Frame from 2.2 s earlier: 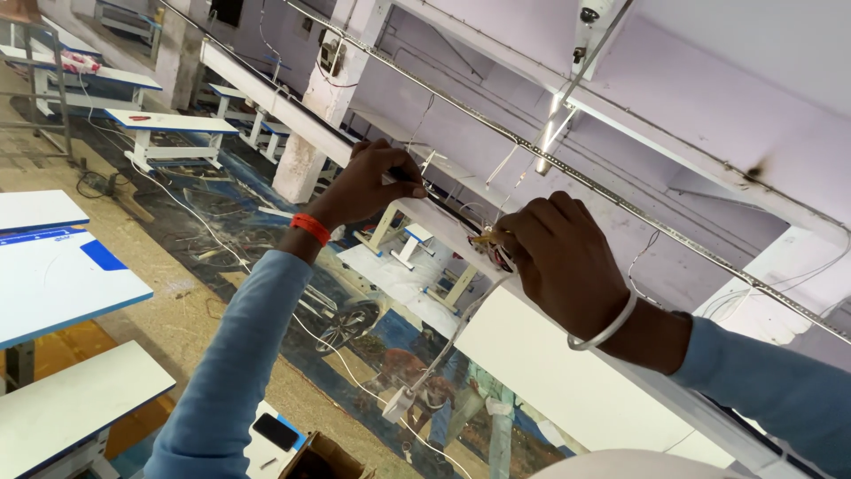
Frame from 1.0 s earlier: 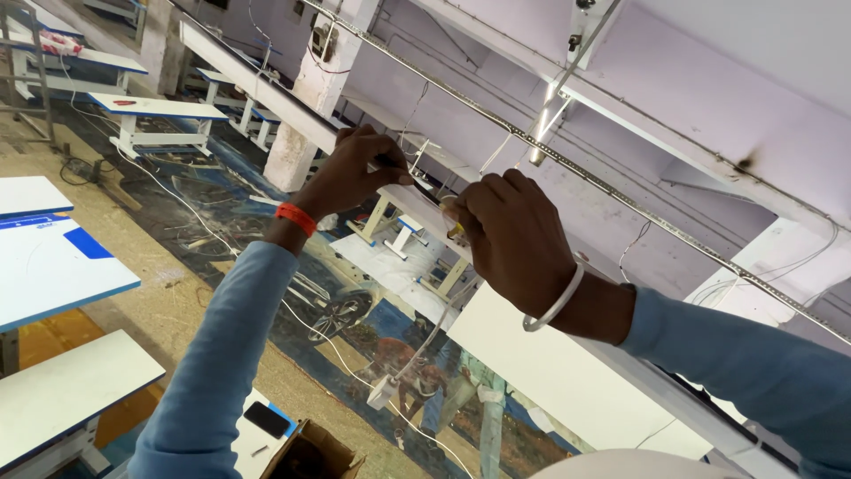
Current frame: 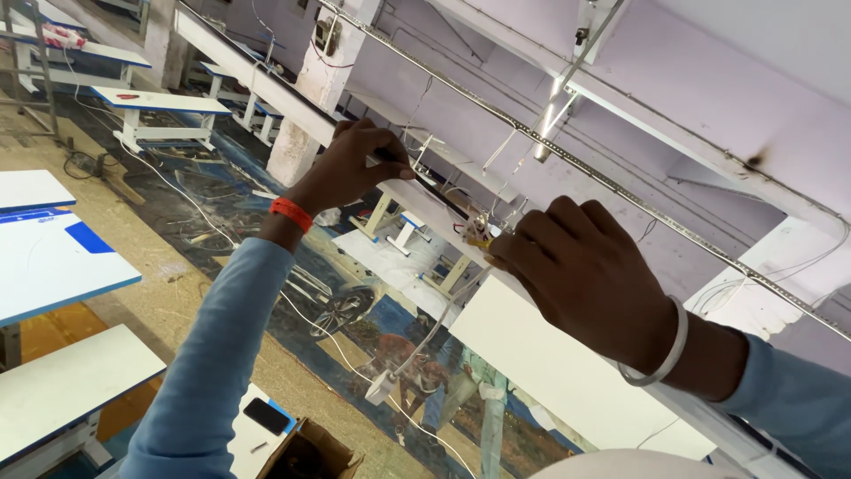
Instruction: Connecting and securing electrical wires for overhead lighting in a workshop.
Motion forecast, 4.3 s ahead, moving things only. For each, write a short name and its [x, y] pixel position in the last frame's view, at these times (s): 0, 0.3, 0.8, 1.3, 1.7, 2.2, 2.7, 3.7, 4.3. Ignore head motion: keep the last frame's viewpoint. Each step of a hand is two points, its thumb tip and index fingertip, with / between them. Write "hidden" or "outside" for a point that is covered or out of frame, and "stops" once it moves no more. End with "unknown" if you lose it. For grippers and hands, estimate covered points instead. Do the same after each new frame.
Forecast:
yellow tester screwdriver: [487, 245] [488, 243] hidden hidden hidden hidden hidden hidden [475, 227]
right hand: [502, 265]/[506, 248] [506, 266]/[504, 250] [489, 272]/[474, 251] [471, 265]/[467, 250] [473, 258]/[473, 249] [484, 255]/[487, 249] [481, 262]/[492, 256] [513, 243]/[498, 225] [479, 246]/[488, 228]

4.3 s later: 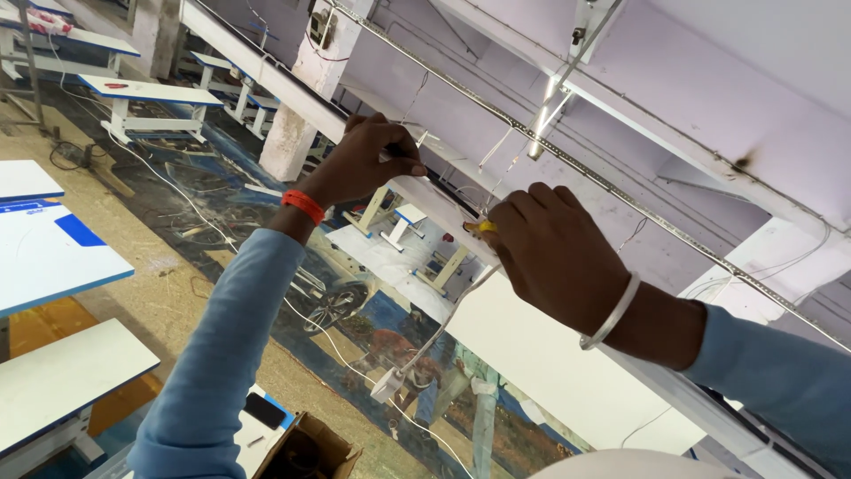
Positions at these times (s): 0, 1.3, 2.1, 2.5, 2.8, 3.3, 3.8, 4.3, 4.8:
yellow tester screwdriver: [485, 228] [471, 243] [547, 255] [537, 263] [523, 256] hidden hidden hidden hidden
left hand: [423, 174]/[413, 168] [389, 151]/[388, 146] [399, 160]/[382, 151] stops
right hand: [489, 246]/[498, 229] [480, 258]/[508, 239] [556, 277]/[559, 249] [540, 281]/[545, 256] [527, 281]/[537, 254] [500, 248]/[512, 215] [469, 240]/[505, 218] [495, 259]/[500, 237] [499, 270]/[505, 260]

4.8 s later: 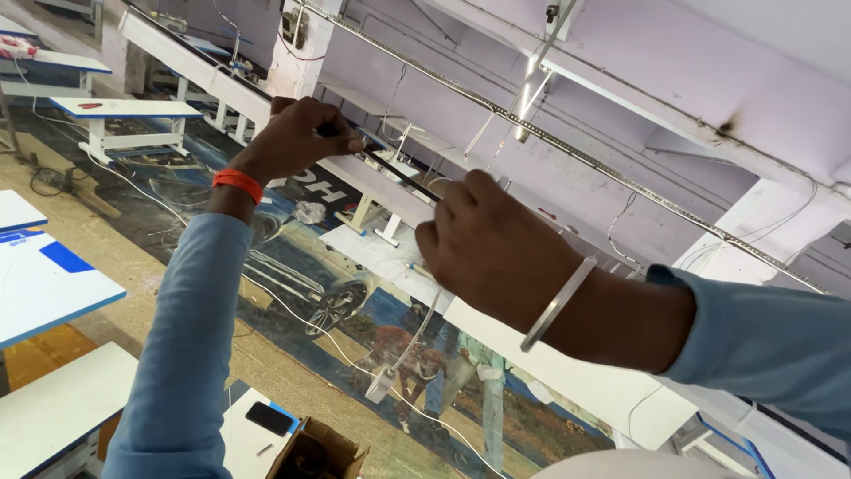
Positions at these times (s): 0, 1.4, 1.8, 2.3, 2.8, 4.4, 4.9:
yellow tester screwdriver: hidden hidden [541, 232] [564, 283] [536, 419] hidden hidden
left hand: [361, 147]/[348, 143] [437, 180]/[439, 170] [442, 194]/[448, 183] [446, 183]/[451, 178] [480, 182]/[476, 188] [476, 186]/[474, 192] [483, 189]/[488, 194]
right hand: [463, 251]/[466, 240] [479, 234]/[475, 207] [544, 248]/[556, 218] [583, 316]/[587, 284] [561, 449]/[547, 415] unknown

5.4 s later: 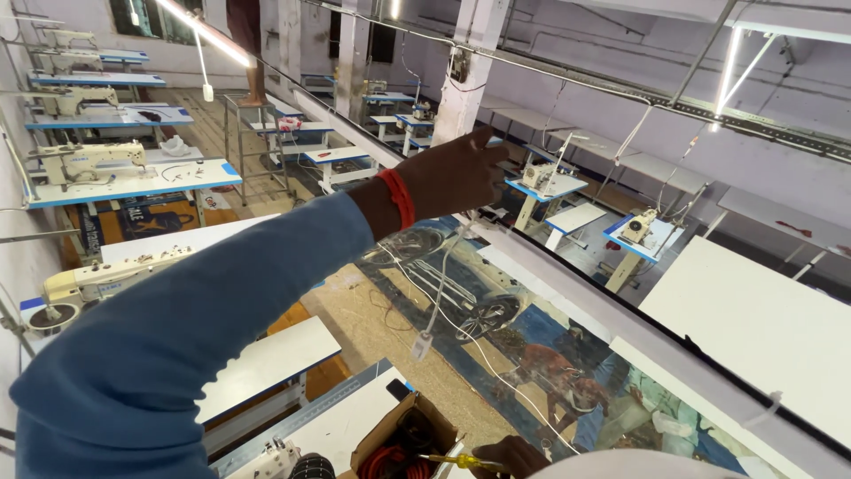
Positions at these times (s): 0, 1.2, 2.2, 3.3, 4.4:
left hand: [468, 186]/[470, 190] [384, 213]/[402, 202] [407, 178]/[395, 171] [405, 173]/[387, 174] [393, 190]/[411, 195]

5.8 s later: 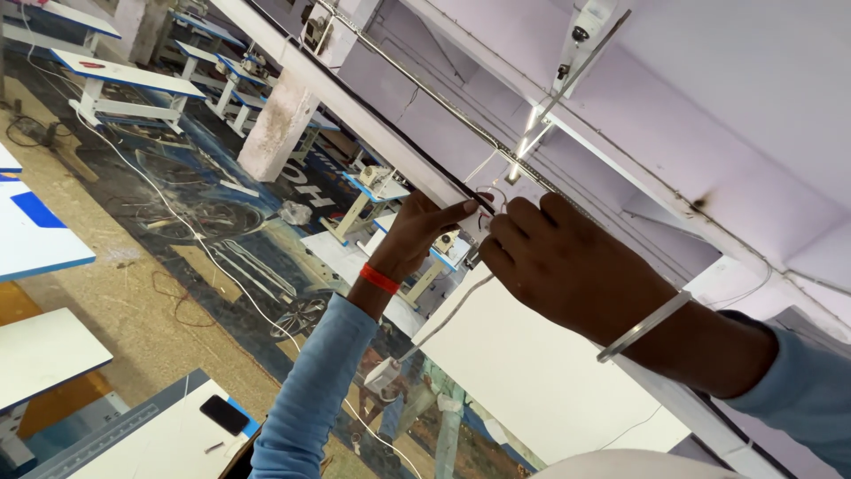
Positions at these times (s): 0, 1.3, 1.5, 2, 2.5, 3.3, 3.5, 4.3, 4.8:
left hand: [473, 202]/[474, 208] [471, 210]/[456, 220] [473, 211]/[463, 217] [472, 213]/[459, 221] [473, 213]/[462, 221] [475, 214]/[458, 231] [476, 215]/[456, 229] [471, 209]/[461, 218] [474, 215]/[445, 233]
right hand: [523, 255]/[515, 243] [513, 257]/[510, 245] [515, 259]/[508, 248] [512, 262]/[511, 255] [508, 266]/[509, 253] [497, 267]/[488, 242] [509, 263]/[489, 236] [501, 255]/[507, 239] [552, 233]/[557, 218]

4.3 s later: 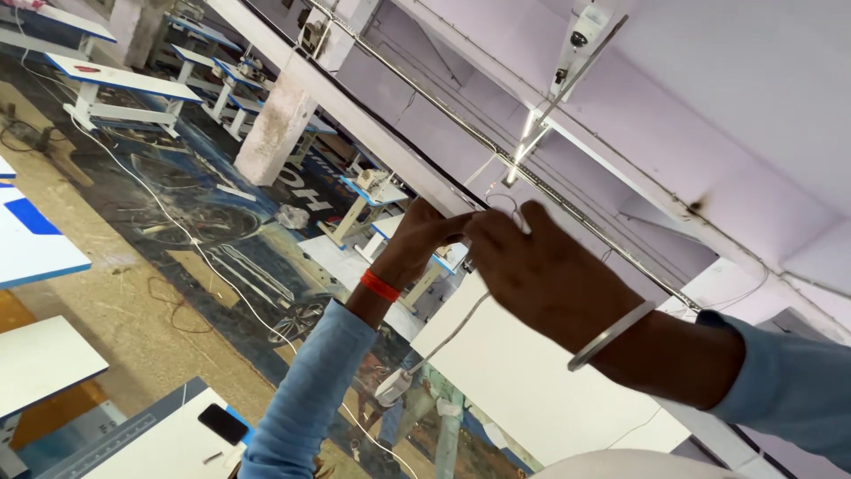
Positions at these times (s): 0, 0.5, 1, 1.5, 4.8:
yellow tester screwdriver: hidden [511, 237] [518, 259] [528, 254] hidden
left hand: [479, 215]/[469, 224] [482, 221]/[453, 238] [484, 222]/[458, 240] [480, 225]/[451, 240] [514, 166]/[508, 171]
right hand: [513, 261]/[519, 245] [563, 239]/[568, 225] [533, 255]/[513, 236] [546, 235]/[526, 237] unknown

